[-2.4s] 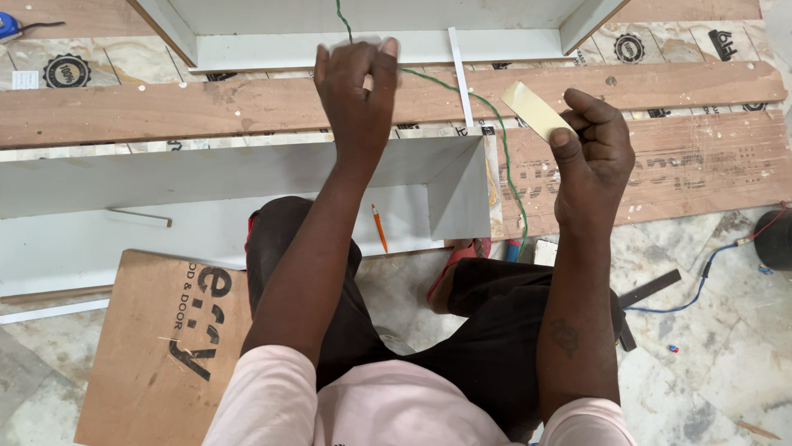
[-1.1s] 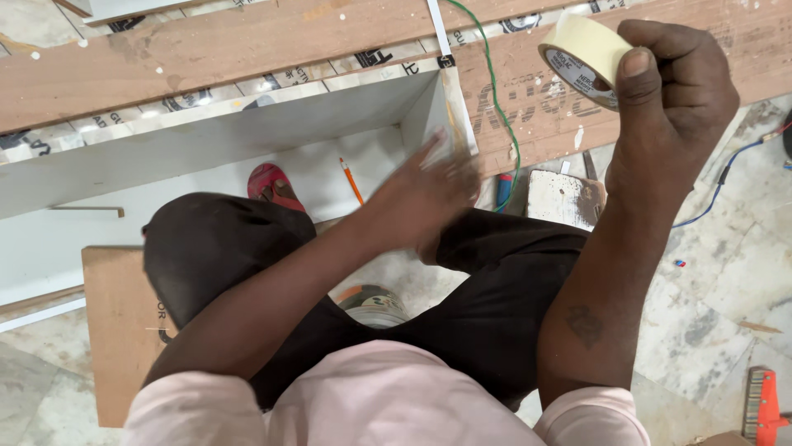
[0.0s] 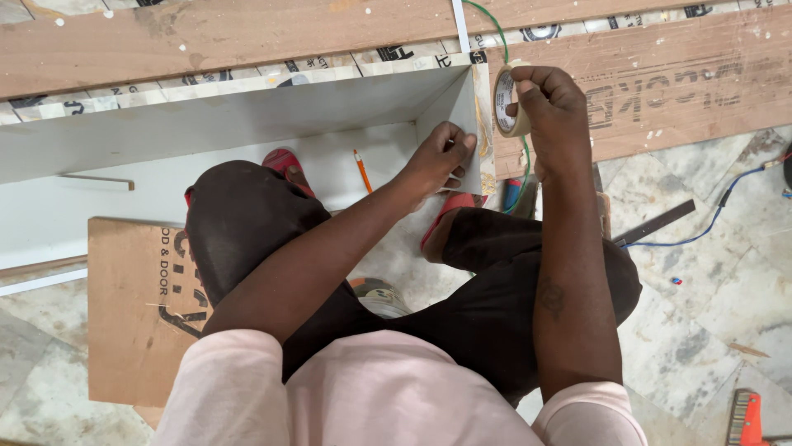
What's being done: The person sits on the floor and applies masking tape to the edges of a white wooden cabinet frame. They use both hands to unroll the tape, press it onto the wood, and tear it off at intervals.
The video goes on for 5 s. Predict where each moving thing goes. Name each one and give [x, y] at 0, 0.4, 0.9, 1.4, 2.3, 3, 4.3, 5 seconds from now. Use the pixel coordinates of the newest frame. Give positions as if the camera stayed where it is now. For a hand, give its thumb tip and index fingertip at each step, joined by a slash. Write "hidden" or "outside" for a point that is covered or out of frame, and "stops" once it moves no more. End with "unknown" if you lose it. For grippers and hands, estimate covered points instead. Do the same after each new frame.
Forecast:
roll of masking tape: [511, 100] [551, 86] [541, 94] [527, 97] [540, 96] [532, 99] stops
left hand: [472, 141]/[461, 151] [457, 126]/[440, 140] [494, 73]/[485, 78] [495, 80]/[481, 80] [459, 75]/[463, 70] [451, 97]/[448, 91] [446, 108]/[452, 87] [443, 109]/[442, 102]
right hand: [524, 83]/[515, 76] [557, 85]/[570, 58] [547, 129]/[560, 107] [519, 128]/[526, 96] [514, 102]/[523, 73] [508, 101]/[511, 89] [505, 95]/[509, 85] [502, 97]/[507, 86]

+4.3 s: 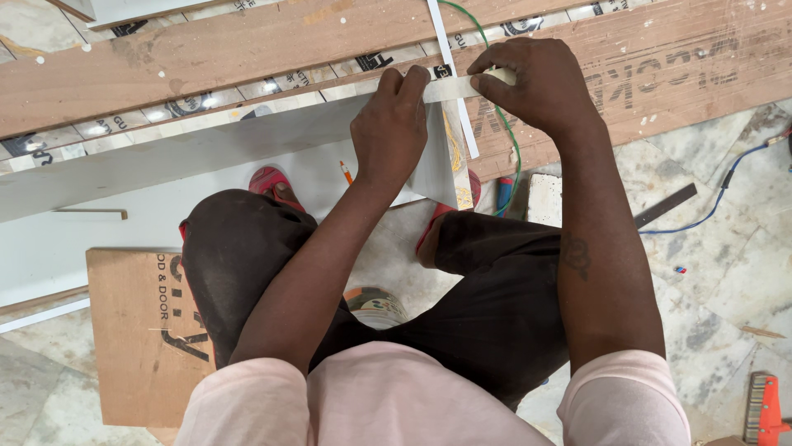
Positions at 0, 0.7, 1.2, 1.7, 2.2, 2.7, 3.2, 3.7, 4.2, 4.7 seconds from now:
roll of masking tape: [500, 79] [498, 84] [481, 83] [474, 80] [468, 83] [465, 85] [470, 84] [476, 76] [483, 79] [483, 85]
left hand: [418, 102]/[420, 81] [414, 104]/[413, 97] [423, 118]/[414, 117] [416, 97]/[421, 113] [421, 98]/[423, 114] [426, 99]/[428, 106] [430, 97]/[432, 102] [437, 96]/[430, 109] stops
right hand: [475, 83]/[478, 73] [472, 86]/[475, 74] [466, 82]/[472, 76] [456, 78]/[465, 72] [451, 81]/[460, 75] [448, 82]/[457, 77] [453, 81]/[464, 77] [459, 75]/[468, 72] [459, 84]/[462, 72] [458, 89]/[456, 77]

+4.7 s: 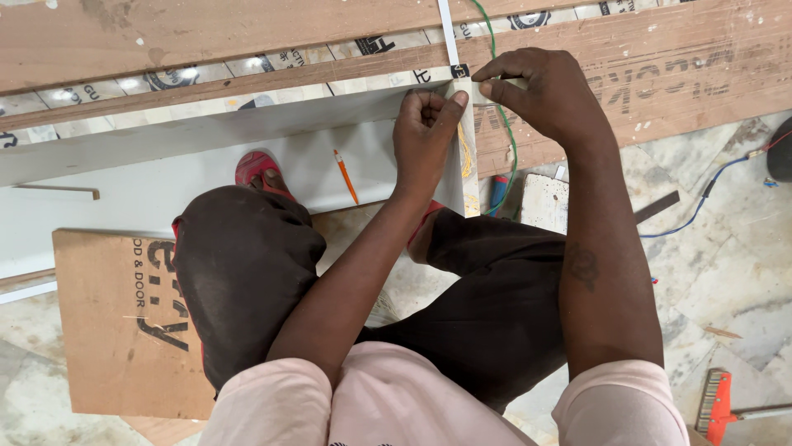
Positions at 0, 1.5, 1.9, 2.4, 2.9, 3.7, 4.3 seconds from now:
roll of masking tape: [514, 87] [497, 103] [498, 109] [494, 110] [499, 133] [492, 131] [489, 135]
left hand: [461, 96]/[447, 109] [463, 119]/[473, 107] [481, 101]/[486, 99] [468, 98]/[471, 95] [474, 101]/[468, 101] [458, 101]/[459, 98] [440, 104]/[464, 93]
right hand: [486, 89]/[484, 74] [483, 91]/[487, 81] [482, 93]/[482, 74] [482, 96]/[484, 88] [480, 99]/[470, 98] [497, 103]/[505, 85] [482, 130]/[480, 109]

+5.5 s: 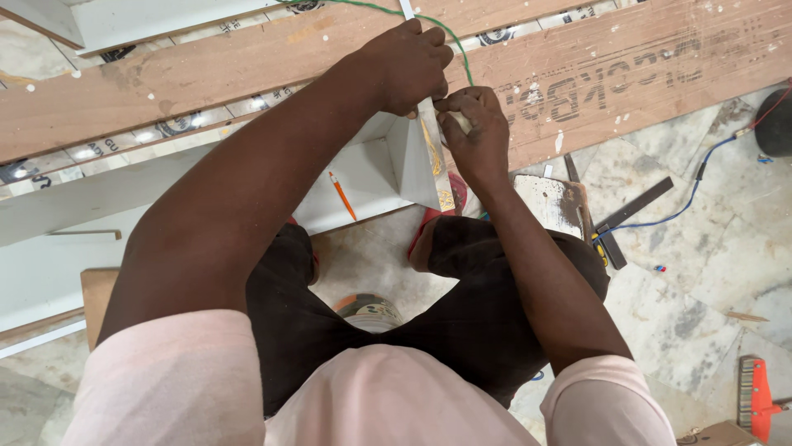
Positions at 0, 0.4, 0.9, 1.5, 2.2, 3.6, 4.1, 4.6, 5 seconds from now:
roll of masking tape: [458, 123] [458, 129] [461, 129] [461, 123] [462, 126] [471, 125] [469, 124] [509, 113] [519, 140]
left hand: [407, 116]/[428, 102] [406, 115]/[428, 101] [408, 90]/[450, 51] [434, 102]/[413, 79] [426, 100]/[415, 73] [427, 143]/[420, 105] [420, 125]/[418, 142] [411, 113]/[414, 127] [426, 115]/[414, 131]
right hand: [444, 120]/[442, 108] [444, 126]/[437, 111] [448, 106]/[446, 103] [438, 95]/[445, 95] [435, 100]/[446, 98] [440, 101]/[453, 96] [443, 96]/[453, 97] [506, 101]/[514, 63] [513, 154]/[521, 111]

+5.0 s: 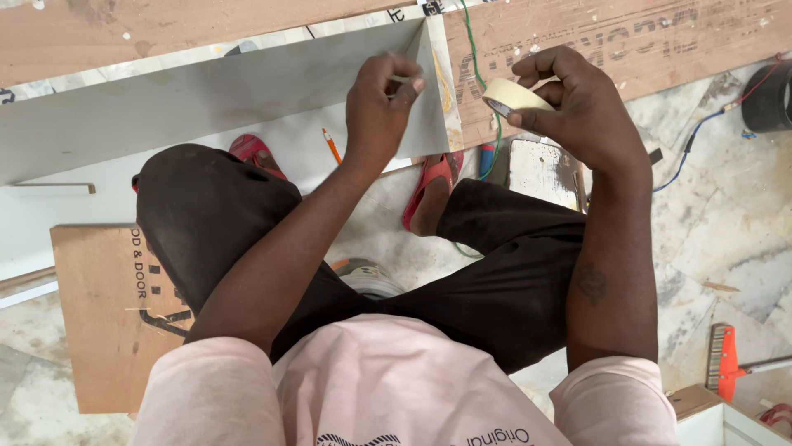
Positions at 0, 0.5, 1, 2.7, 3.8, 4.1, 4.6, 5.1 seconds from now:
roll of masking tape: [519, 102] [518, 98] [513, 75] [498, 96] [532, 95] [538, 94] [521, 100] [499, 116]
left hand: [425, 70]/[412, 89] [466, 84]/[458, 79] [484, 99]/[474, 81] [458, 84]/[453, 86] [417, 130]/[412, 114] [437, 160]/[429, 122] [431, 162]/[434, 123] [452, 174]/[440, 158]
right hand: [512, 116]/[522, 71] [504, 137]/[533, 90] [480, 126]/[529, 76] [483, 128]/[518, 86] unknown

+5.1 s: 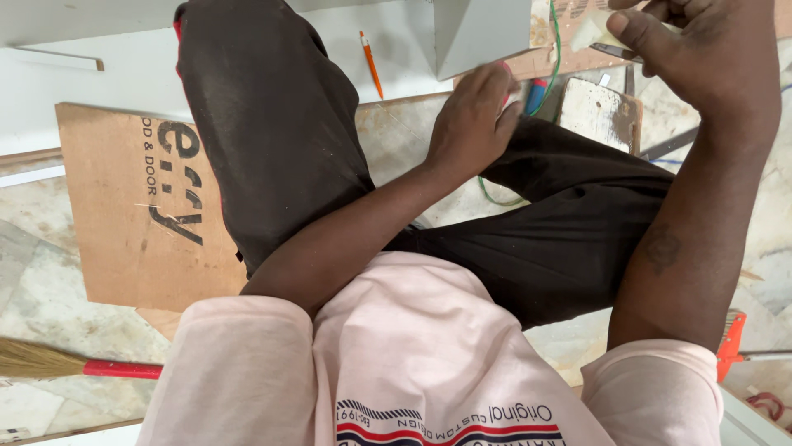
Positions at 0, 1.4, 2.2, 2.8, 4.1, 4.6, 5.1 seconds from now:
roll of masking tape: [615, 36] [558, 10] hidden hidden hidden hidden hidden
left hand: [518, 103]/[509, 79] [520, 26]/[521, 22] [520, 28]/[522, 26] [523, 28]/[521, 23] [533, 25]/[514, 17] [531, 28]/[513, 26] [530, 28]/[514, 30]
right hand: [617, 14]/[634, 21] [566, 18]/[581, 8] [563, 16]/[577, 2] [561, 15]/[573, 0] unknown

